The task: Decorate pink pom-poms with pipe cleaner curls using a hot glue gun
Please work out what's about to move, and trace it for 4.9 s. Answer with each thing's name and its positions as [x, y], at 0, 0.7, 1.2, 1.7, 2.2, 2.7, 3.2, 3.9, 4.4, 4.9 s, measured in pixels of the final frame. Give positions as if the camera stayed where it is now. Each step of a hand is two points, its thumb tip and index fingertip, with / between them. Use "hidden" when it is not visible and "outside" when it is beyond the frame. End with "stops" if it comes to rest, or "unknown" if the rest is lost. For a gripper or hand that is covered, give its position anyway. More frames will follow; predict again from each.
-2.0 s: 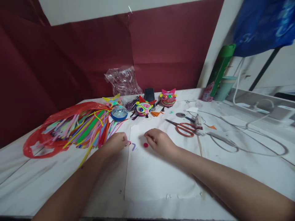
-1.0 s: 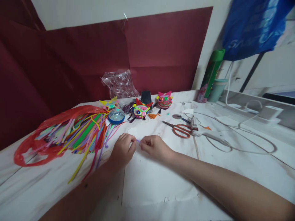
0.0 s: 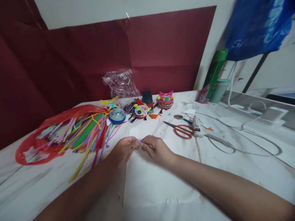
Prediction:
short purple pipe cleaner piece: [140, 143] [140, 142] [138, 144] [139, 142] [139, 141] [139, 141] [120, 131] [118, 147] stops
short red pipe cleaner piece: hidden hidden hidden hidden hidden hidden [123, 143] [126, 135] [141, 139] [140, 142]
right hand: [141, 144]/[140, 151] [142, 145]/[143, 152] [142, 145]/[142, 151] [143, 144]/[142, 149] [144, 142]/[143, 148] [143, 144]/[144, 151] [146, 143]/[143, 145] [145, 140]/[144, 144] [142, 137]/[143, 141] [138, 139]/[142, 142]

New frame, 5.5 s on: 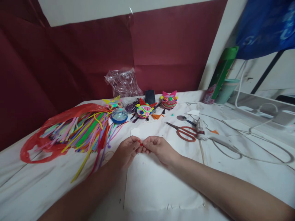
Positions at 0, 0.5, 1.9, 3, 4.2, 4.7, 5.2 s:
white hot glue gun: [203, 133] [203, 133] [203, 133] [202, 130] [201, 130] [172, 149] [173, 148]
short red pipe cleaner piece: [141, 144] [141, 146] [139, 156] [141, 152] hidden hidden hidden
left hand: [141, 142]/[140, 144] [142, 144]/[142, 149] [133, 155]/[135, 156] [146, 184]/[158, 168] [150, 168]/[150, 160] [153, 172]/[149, 160] [153, 173]/[149, 160]
right hand: [141, 142]/[144, 147] [141, 143]/[145, 149] [152, 127]/[152, 133] [209, 125]/[205, 125] [197, 133]/[192, 140] [168, 149]/[170, 159] [167, 149]/[170, 160]

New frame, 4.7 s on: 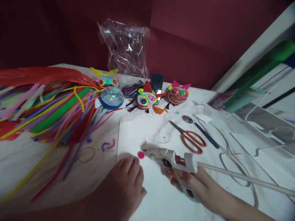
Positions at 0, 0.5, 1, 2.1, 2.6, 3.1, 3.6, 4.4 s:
white hot glue gun: [175, 161] [176, 161] [177, 163] [177, 163] [178, 163] [182, 159] [180, 168] [177, 175]
left hand: [145, 187]/[141, 170] [144, 187]/[141, 169] [144, 187]/[142, 169] [145, 187]/[143, 169] [145, 188]/[142, 169] [147, 188]/[141, 172] [146, 189]/[143, 176] [147, 189]/[143, 176]
right hand: [174, 165]/[171, 176] [173, 165]/[172, 178] [173, 169]/[172, 180] [175, 172]/[174, 183] [176, 170]/[175, 182] [178, 163]/[172, 174] [175, 173]/[170, 186] [171, 187]/[158, 171]

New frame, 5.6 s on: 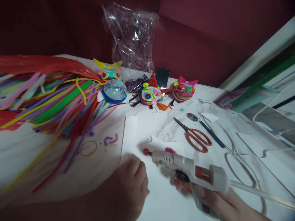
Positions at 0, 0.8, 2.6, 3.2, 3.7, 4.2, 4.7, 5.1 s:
white hot glue gun: [196, 174] [188, 172] hidden [203, 137] [203, 140] stops
short red pipe cleaner piece: hidden hidden hidden [136, 172] [165, 178] [164, 184] [144, 151] [144, 149]
left hand: [149, 188]/[144, 178] [149, 187]/[143, 179] [145, 177]/[149, 175] [133, 168]/[131, 174] [155, 174]/[156, 184] [168, 177]/[156, 183] [144, 144]/[142, 150] [141, 149]/[145, 151]

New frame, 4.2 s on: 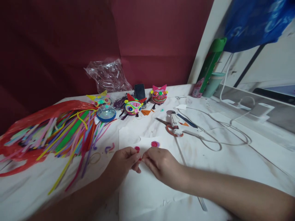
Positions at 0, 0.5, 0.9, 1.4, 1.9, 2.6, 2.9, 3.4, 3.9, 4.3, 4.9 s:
short red pipe cleaner piece: [140, 160] [133, 148] [134, 147] [136, 147] stops
left hand: [142, 155]/[138, 162] [132, 144]/[131, 148] [132, 148]/[136, 149] [133, 149]/[138, 149] [135, 151]/[138, 151] [130, 149]/[133, 146] [131, 150]/[135, 149] [133, 151]/[137, 145] [129, 151]/[135, 148] [130, 143]/[130, 148] [138, 149]/[138, 146]
right hand: [144, 157]/[145, 165] [144, 168]/[145, 175] [142, 171]/[145, 177] [142, 171]/[146, 177] [142, 171]/[146, 177] [142, 173]/[145, 177] [142, 173]/[144, 177] [142, 173]/[144, 178] [142, 173]/[144, 177] [143, 173]/[147, 178] [143, 174]/[147, 176]

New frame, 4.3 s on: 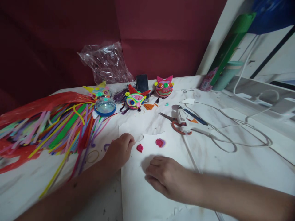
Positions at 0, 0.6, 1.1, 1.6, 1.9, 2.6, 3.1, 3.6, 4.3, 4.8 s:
short pink pipe cleaner piece: [112, 144] [112, 144] [112, 144] [112, 144] [112, 144] [111, 144] [111, 142] [134, 154] [133, 156] [135, 151]
left hand: [132, 142]/[131, 146] [140, 148]/[141, 144] [132, 138]/[131, 146] [139, 149]/[141, 147] [139, 148]/[139, 143] [111, 144]/[109, 149] [111, 144]/[110, 147] [134, 154]/[134, 153] [125, 152]/[127, 155] [126, 155]/[133, 153]
right hand: [147, 177]/[151, 182] [146, 178]/[150, 179] [147, 178]/[150, 180] [147, 178]/[150, 179] [147, 179]/[150, 181] [146, 180]/[148, 181] [147, 179]/[148, 179] [147, 179]/[148, 179] [147, 175]/[149, 179] [167, 145]/[163, 146]

